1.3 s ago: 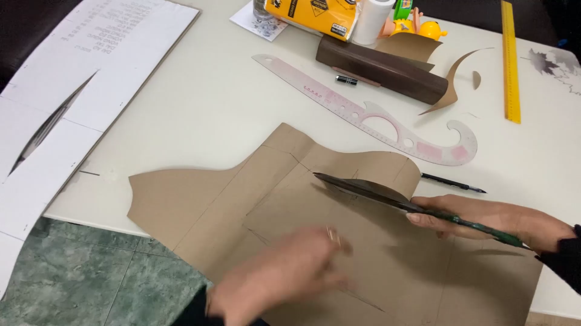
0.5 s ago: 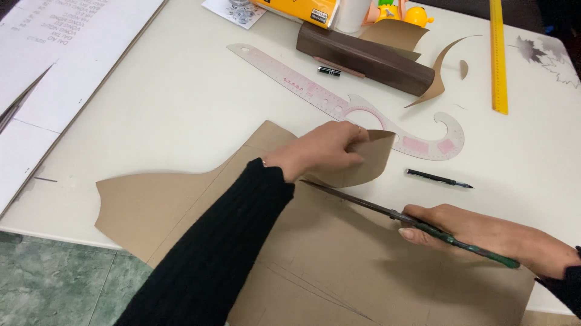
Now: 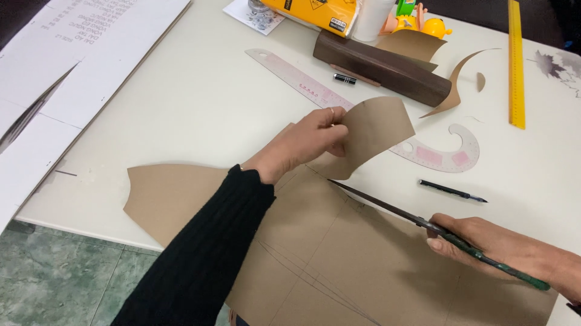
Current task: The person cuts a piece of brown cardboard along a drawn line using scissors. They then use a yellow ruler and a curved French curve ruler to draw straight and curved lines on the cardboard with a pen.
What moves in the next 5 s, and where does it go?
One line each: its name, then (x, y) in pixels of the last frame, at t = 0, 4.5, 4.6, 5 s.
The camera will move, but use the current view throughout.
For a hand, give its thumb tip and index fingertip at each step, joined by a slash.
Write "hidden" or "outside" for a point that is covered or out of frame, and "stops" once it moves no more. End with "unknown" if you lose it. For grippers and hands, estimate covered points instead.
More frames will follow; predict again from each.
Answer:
green-handled scissors: (423, 223) hidden hidden (402, 224)
wide curled brown cardboard strip: (374, 127) (373, 167) stops
left hand: (340, 134)/(341, 139) (326, 201)/(299, 162) stops

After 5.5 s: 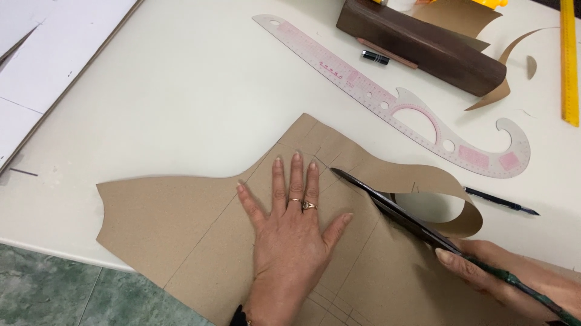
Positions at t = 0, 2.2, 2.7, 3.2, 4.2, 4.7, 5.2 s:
green-handled scissors: (439, 242) hidden hidden hidden (404, 182) stops
large brown cardboard pattern piece: (347, 263) (351, 260) (349, 260) (353, 255) (345, 248) stops
left hand: (349, 214)/(313, 164) (348, 211)/(309, 160) (348, 211)/(306, 161) (341, 210)/(300, 162) (325, 204)/(287, 158) stops

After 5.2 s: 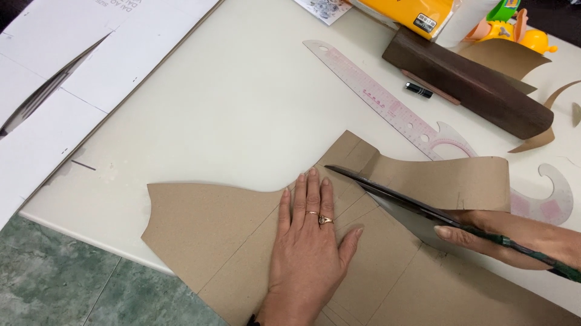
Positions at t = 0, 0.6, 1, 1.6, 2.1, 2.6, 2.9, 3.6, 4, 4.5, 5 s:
green-handled scissors: (441, 218) (431, 213) (433, 215) outside outside outside stops
large brown cardboard pattern piece: (377, 276) (381, 276) (382, 277) (394, 297) (400, 313) (400, 293) (392, 279) (403, 320) outside outside outside
wide curled brown cardboard strip: (451, 183) (451, 183) (451, 183) (451, 183) (451, 183) (451, 183) (516, 166) outside stops
left hand: (361, 227)/(327, 179) (361, 228)/(325, 179) (362, 229)/(326, 178) (366, 231)/(334, 180) (366, 234)/(337, 186) (362, 232)/(335, 185) (354, 227)/(331, 182) (371, 235)/(343, 189) (371, 237)/(343, 191) (333, 224)/(333, 190) (270, 215)/(315, 184)
right hand: (441, 231)/(458, 248) (429, 228)/(428, 236) (425, 228)/(459, 238) outside outside (567, 267)/(579, 188) outside outside outside/(394, 284) outside/(509, 287) outside/(513, 287)

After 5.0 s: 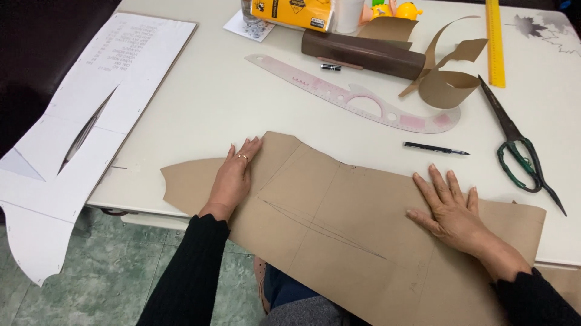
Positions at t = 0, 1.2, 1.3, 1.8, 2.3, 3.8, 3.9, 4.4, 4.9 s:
large brown cardboard pattern piece: (350, 226) (352, 226) (353, 225) (349, 225) (349, 224) (330, 176) (338, 178) (352, 193) (356, 204)
yellow straight ruler: (495, 38) (495, 38) (495, 38) (495, 38) (495, 38) (492, 13) (493, 14) outside (173, 265)
left hand: (237, 167)/(260, 138) (235, 168)/(259, 140) (235, 169)/(259, 140) (237, 169)/(260, 140) (239, 169)/(260, 140) (312, 204)/(318, 188) (318, 209)/(318, 183) (303, 205)/(310, 201) (285, 217)/(270, 186)
right hand: (411, 214)/(415, 175) (411, 212)/(415, 175) (410, 211)/(415, 174) (410, 211)/(415, 174) (410, 211)/(414, 174) (495, 75)/(512, 65) (506, 76)/(512, 73) (478, 56)/(464, 48) (313, 183)/(289, 171)

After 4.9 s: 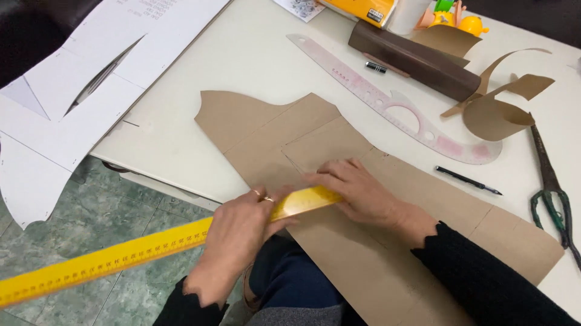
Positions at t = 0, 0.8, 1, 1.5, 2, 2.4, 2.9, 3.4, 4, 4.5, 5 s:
large brown cardboard pattern piece: (372, 226) (361, 225) (361, 223) (359, 226) (368, 220) (365, 193) (368, 207) (354, 209) (357, 221) (354, 213) (352, 210)
yellow straight ruler: (163, 245) (239, 253) (239, 253) (240, 254) (243, 240) (198, 130) (191, 123) stops
black pen: (468, 180) (468, 180) (468, 180) (468, 180) (468, 180) (468, 180) (468, 180) (458, 182) (486, 145) (489, 144) (485, 138)
left hand: (293, 223)/(284, 185) (274, 235)/(270, 202) (273, 234)/(270, 202) (274, 235)/(271, 204) (270, 228)/(265, 195) (277, 120)/(281, 93) (304, 142)/(313, 114) (312, 189)/(319, 153) (284, 168)/(297, 148) (271, 165)/(292, 146) (272, 169)/(295, 143)
right hand: (330, 192)/(308, 174) (337, 184)/(323, 168) (338, 184)/(322, 168) (337, 185)/(323, 168) (342, 181)/(328, 168) (338, 193)/(325, 183) (347, 186)/(338, 178) (458, 185)/(446, 169) (429, 159)/(429, 141) (435, 160)/(433, 141) (426, 149)/(435, 145)

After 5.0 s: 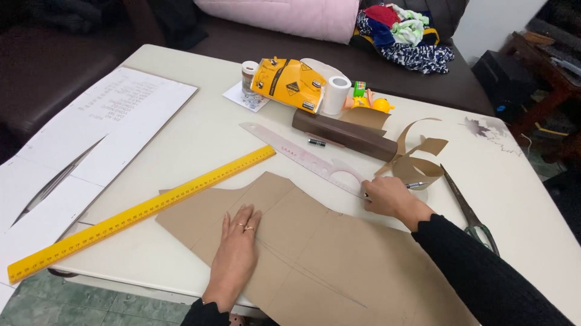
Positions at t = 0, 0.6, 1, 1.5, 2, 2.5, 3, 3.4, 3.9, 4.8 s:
large brown cardboard pattern piece: (318, 267) (320, 264) (328, 275) (329, 272) (321, 267) (321, 273) (325, 281) (329, 285) (354, 288) (341, 257)
clear pink French curve ruler: (331, 172) (332, 170) (329, 174) (330, 172) (333, 165) (275, 237) (279, 245) (284, 247) (305, 256) (287, 253)
black pen: (409, 187) (407, 187) (422, 193) (407, 190) (391, 187) (387, 283) (387, 287) (355, 274) (413, 238) (395, 162)
left hand: (240, 240)/(258, 212) (244, 240)/(261, 213) (245, 238)/(261, 215) (243, 239)/(261, 216) (244, 241)/(261, 212) (270, 258)/(267, 237) (273, 313)/(280, 275) (275, 293)/(287, 238) (304, 285)/(309, 260) (286, 287)/(283, 255)
right hand: (370, 200)/(376, 196) (376, 194)/(364, 185) (373, 212)/(373, 186) (376, 212)/(373, 186) (380, 197)/(391, 195) (336, 263)/(324, 248) (340, 275)/(333, 255) (338, 260)/(320, 259) (465, 246)/(415, 236) (395, 182)/(396, 180)

